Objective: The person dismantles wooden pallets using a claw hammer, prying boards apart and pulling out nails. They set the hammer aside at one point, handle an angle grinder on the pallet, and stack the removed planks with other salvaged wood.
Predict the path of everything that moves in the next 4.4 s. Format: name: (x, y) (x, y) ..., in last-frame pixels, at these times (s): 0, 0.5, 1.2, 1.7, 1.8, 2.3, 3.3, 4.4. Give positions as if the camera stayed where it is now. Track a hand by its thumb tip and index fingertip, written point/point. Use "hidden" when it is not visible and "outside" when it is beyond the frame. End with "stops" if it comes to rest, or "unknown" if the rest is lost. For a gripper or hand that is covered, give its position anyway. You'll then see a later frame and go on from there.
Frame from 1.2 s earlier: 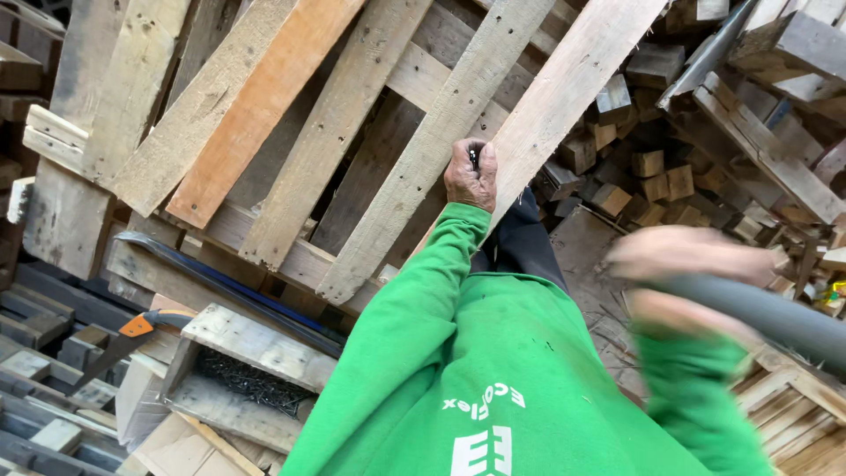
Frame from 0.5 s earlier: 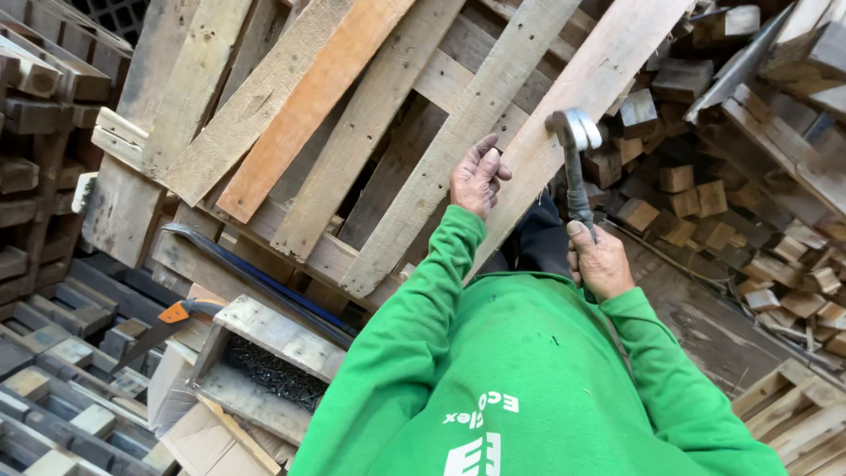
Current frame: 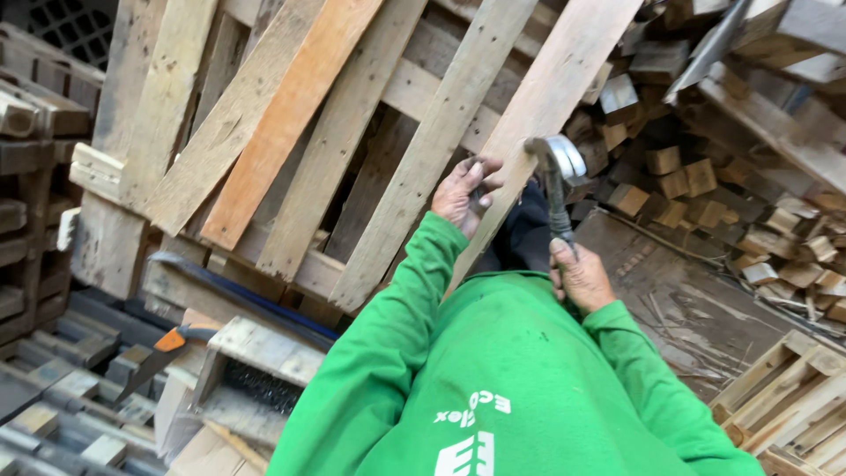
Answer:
claw hammer with dark handle: (556, 201) (552, 205) (553, 209) (547, 198) (582, 171) (623, 158) (630, 113) outside
left hand: (477, 168)/(481, 161) (489, 156)/(486, 149) (503, 158)/(504, 145) (466, 158)/(468, 153) (468, 157)/(469, 153) (467, 155)/(468, 154) (492, 107)/(495, 105) outside
right hand: (556, 244)/(555, 266) (554, 249)/(554, 267) (555, 251)/(555, 264) (565, 236)/(562, 251) (588, 230)/(581, 247) (627, 229)/(605, 246) (635, 162)/(620, 189) outside

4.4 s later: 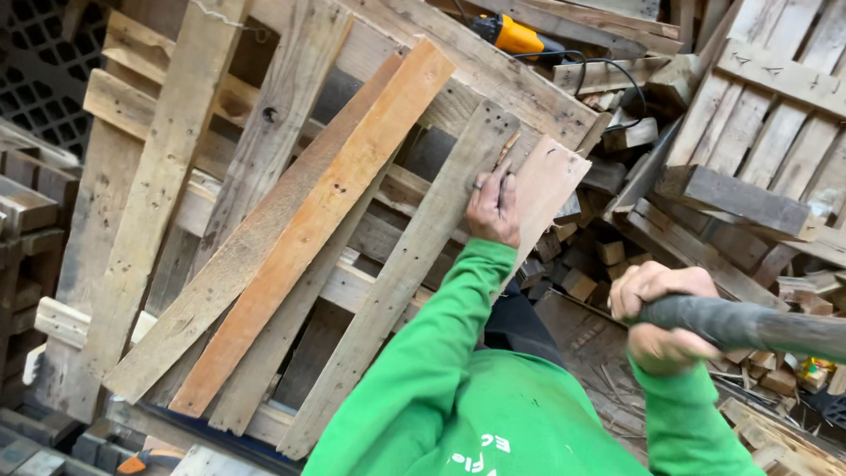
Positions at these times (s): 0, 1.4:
claw hammer with dark handle: (767, 328) outside
left hand: (511, 177)/(509, 161) (502, 178)/(494, 169)
right hand: (661, 317)/(632, 285) (834, 287)/(771, 262)

